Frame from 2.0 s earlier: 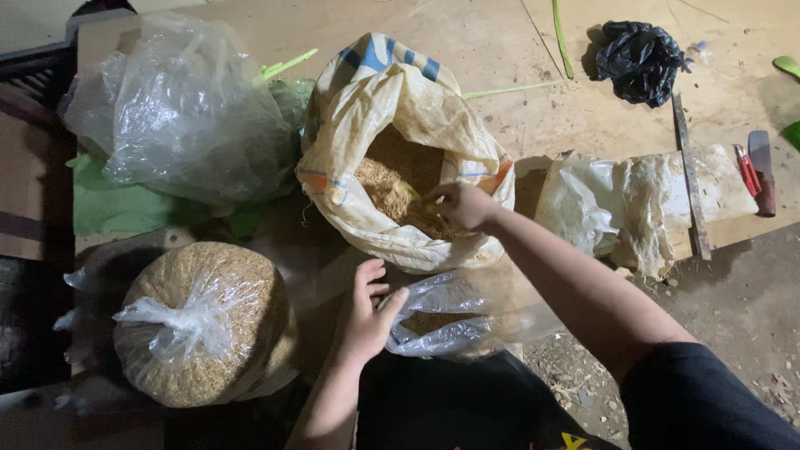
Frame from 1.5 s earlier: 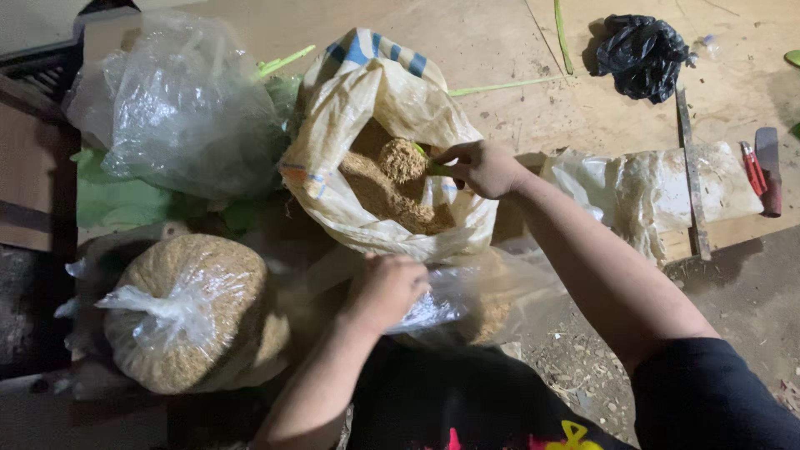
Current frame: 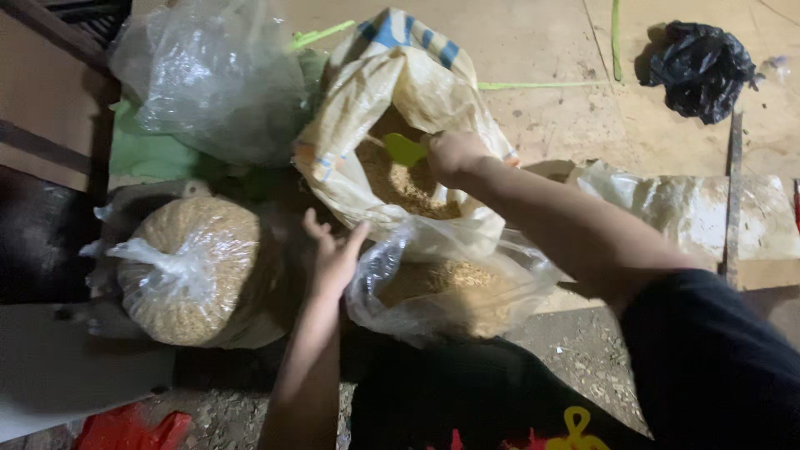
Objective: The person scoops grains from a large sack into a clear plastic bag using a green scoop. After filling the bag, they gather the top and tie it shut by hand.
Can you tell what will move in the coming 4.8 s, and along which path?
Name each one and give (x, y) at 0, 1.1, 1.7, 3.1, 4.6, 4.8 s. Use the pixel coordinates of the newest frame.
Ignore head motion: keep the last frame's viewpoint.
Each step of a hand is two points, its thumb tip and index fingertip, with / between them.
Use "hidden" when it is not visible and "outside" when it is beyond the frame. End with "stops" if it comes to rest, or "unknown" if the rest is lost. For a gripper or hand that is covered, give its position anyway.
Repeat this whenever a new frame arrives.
green plastic scoop: (409, 150) (430, 159) (446, 236) hidden (448, 146) (460, 145)
open clear plastic bag of grain: (444, 285) (444, 285) (437, 275) (460, 280) stops
left hand: (364, 222)/(311, 208) (345, 219)/(338, 200) (363, 262)/(359, 263) (421, 146)/(421, 131) (413, 128)/(417, 123) (407, 129)/(409, 133)
right hand: (431, 156)/(433, 153) (460, 173)/(452, 165) (490, 239)/(470, 230) (434, 138)/(423, 113) (475, 159)/(471, 153) (494, 157)/(483, 154)

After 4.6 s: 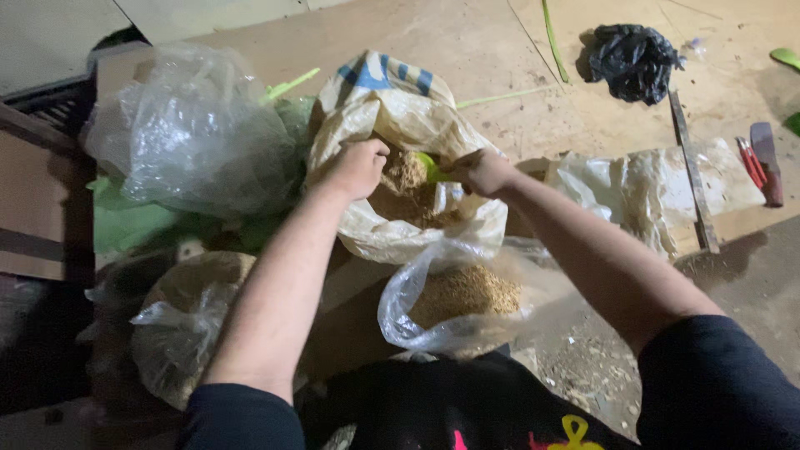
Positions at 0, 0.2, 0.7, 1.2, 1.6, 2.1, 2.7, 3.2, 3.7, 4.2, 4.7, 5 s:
green plastic scoop: (420, 167) (433, 164) (472, 227) (488, 232) (421, 174) (411, 184) (402, 193) (412, 175) (465, 211) (517, 212) (535, 181) (547, 214)
open clear plastic bag of grain: (465, 296) (465, 296) (465, 296) (465, 296) (465, 296) (465, 296) (465, 296) (447, 282) (456, 288) stops
left hand: (385, 157)/(387, 152) (380, 159)/(382, 163) (380, 172)/(376, 175) (384, 217)/(379, 214) (405, 220)/(388, 184) (398, 233)/(382, 162) (408, 228)/(371, 170) (406, 246)/(392, 229) (401, 242)/(400, 244) (395, 290)/(363, 276) (378, 279)/(369, 293) (361, 278)/(353, 293)
right hand: (448, 175)/(443, 170) (466, 169)/(456, 168) (516, 223)/(496, 226) (527, 240)/(510, 220) (450, 181)/(451, 182) (441, 156)/(440, 155) (419, 201)/(412, 194) (439, 181)/(429, 179) (511, 212)/(494, 213) (542, 254)/(540, 215) (553, 223)/(557, 195) (556, 264)/(551, 255)

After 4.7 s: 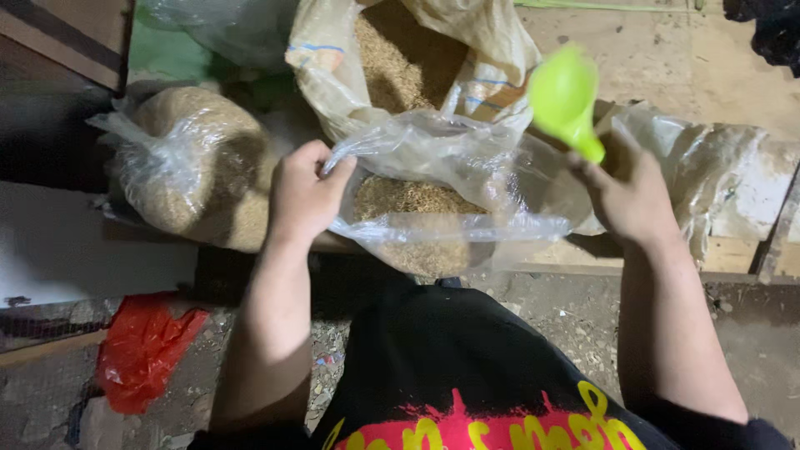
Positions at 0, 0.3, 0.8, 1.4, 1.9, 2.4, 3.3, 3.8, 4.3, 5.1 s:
green plastic scoop: (566, 103) (568, 152) (545, 61) (569, 51) (549, 24) outside (310, 4) (412, 55) (633, 76) (505, 114)
open clear plastic bag of grain: (431, 200) (430, 203) (421, 188) (422, 190) (379, 176) (288, 192) (283, 189) (314, 209) (424, 207) (445, 203)
left hand: (349, 159)/(337, 171) (331, 150)/(321, 164) (309, 110)/(301, 124) (294, 120)/(282, 123) (217, 104)/(212, 130) (100, 173)/(119, 166) (132, 204)/(151, 214) (154, 204)/(179, 224) (279, 147)/(289, 175) (389, 166)/(400, 140)
right hand: (565, 159)/(589, 130) (554, 212)/(555, 203) (564, 124)/(577, 114) (563, 121)/(578, 96) (535, 80)/(552, 69) (363, 32)/(365, 15) (331, 71)/(338, 53) (433, 133)/(428, 128) (589, 162)/(589, 167) (546, 136)/(558, 127)

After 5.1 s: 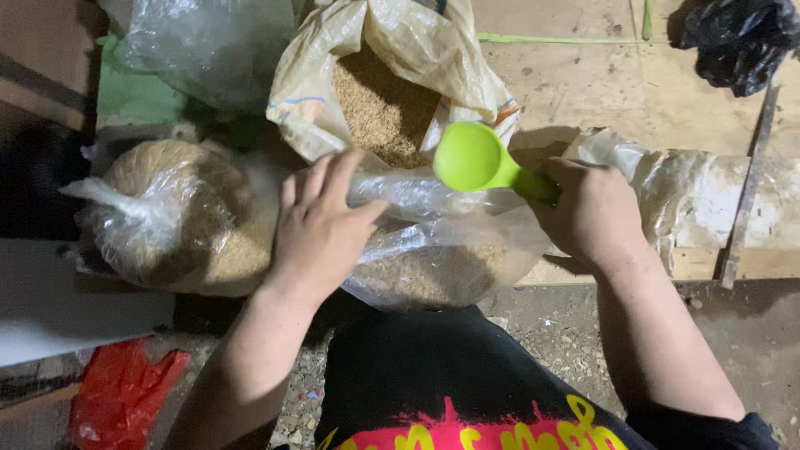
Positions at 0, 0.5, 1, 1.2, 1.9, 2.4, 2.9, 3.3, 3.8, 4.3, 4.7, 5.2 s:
green plastic scoop: (485, 162) (517, 158) (539, 200) (541, 216) (562, 212) (619, 161) (414, 100) (419, 132) (404, 162) (412, 127) (426, 129) (434, 226)
open clear plastic bag of grain: (431, 244) (436, 231) (436, 266) (438, 272) (447, 275) (447, 272) (434, 265) (434, 265) (434, 265) (434, 265) (427, 265) (426, 262)
left hand: (374, 220)/(384, 197) (376, 228)/(349, 166) (339, 239)/(345, 230) (369, 273)/(376, 257) (409, 299)/(376, 211) (364, 275)/(368, 236) (356, 176)/(321, 181) (372, 193)/(353, 169) (368, 198)/(363, 171) (339, 215)/(321, 193) (353, 226)/(336, 201) (355, 207)/(349, 205)
right hand: (526, 184)/(537, 173) (537, 201)/(564, 164) (526, 245)/(518, 248) (531, 272)/(535, 252) (533, 277)/(522, 232) (614, 202)/(600, 212) (435, 104)/(449, 130) (434, 144)/(444, 159) (416, 169)/(412, 172) (459, 156)/(431, 141) (480, 156)/(448, 141) (477, 238)/(456, 226)

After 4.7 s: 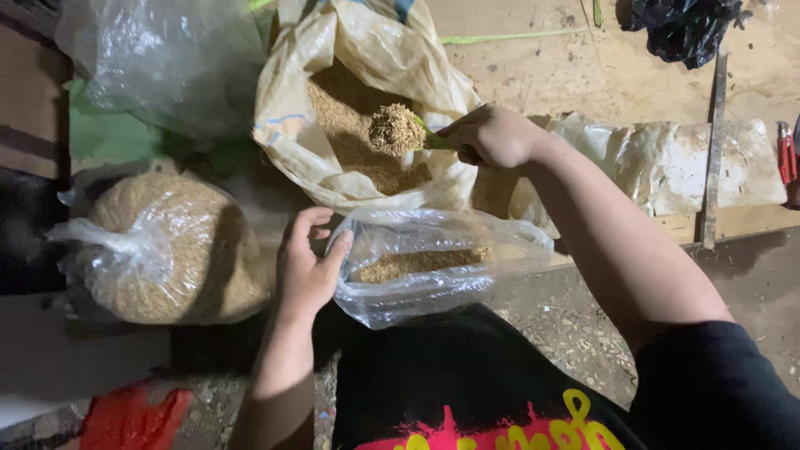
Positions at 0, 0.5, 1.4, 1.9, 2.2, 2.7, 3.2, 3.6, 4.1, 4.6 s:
green plastic scoop: (410, 132) (432, 228) (404, 131) (414, 101) (394, 121) (384, 141) (388, 123) (413, 115) (427, 171) (495, 201)
open clear plastic bag of grain: (428, 266) (427, 264) (423, 258) (423, 258) (423, 258) (423, 258) (419, 260) (427, 253) (427, 245) (445, 245)
left hand: (351, 237)/(331, 215) (351, 218)/(345, 217) (406, 223)/(402, 197) (370, 133)/(373, 131) (359, 122)/(359, 104) (353, 132)/(357, 103) (376, 232)/(371, 207) (374, 203)/(370, 195) (357, 157)/(348, 159) (350, 205)/(313, 161)
right hand: (466, 153)/(433, 142) (474, 235)/(452, 225) (442, 140)/(442, 140) (425, 100)/(432, 100) (410, 135)/(410, 122) (407, 149)/(404, 143) (414, 128)/(413, 127) (457, 114)/(445, 113) (477, 162)/(449, 160) (543, 224)/(530, 195)

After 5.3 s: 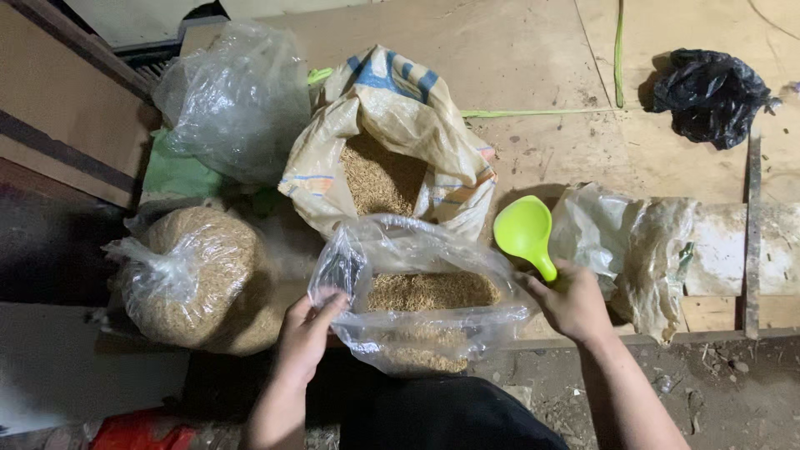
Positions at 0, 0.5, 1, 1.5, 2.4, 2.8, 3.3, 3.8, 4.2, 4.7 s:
green plastic scoop: (526, 235) (512, 229) (535, 237) (537, 199) (410, 223) (404, 195) (422, 186) (431, 234) (435, 211) (395, 176)
open clear plastic bag of grain: (425, 297) (415, 291) (415, 305) (423, 295) (407, 309) (416, 306) (422, 303) (420, 293) (415, 283) (416, 295)
left hand: (341, 296)/(345, 293) (327, 286)/(289, 261) (315, 287)/(329, 283) (319, 278)/(331, 281) (349, 311)/(364, 284) (348, 293)/(365, 291) (364, 265)/(393, 259) (359, 228)/(383, 208) (363, 242)/(375, 202) (366, 296)/(371, 247)
right hand: (521, 276)/(522, 264) (513, 269)/(518, 249) (530, 279)/(535, 277) (531, 247)/(552, 230) (421, 232)/(426, 236) (425, 213)/(434, 211) (442, 204)/(450, 203) (461, 249)/(461, 242) (471, 230)/(471, 220) (420, 181)/(426, 180)

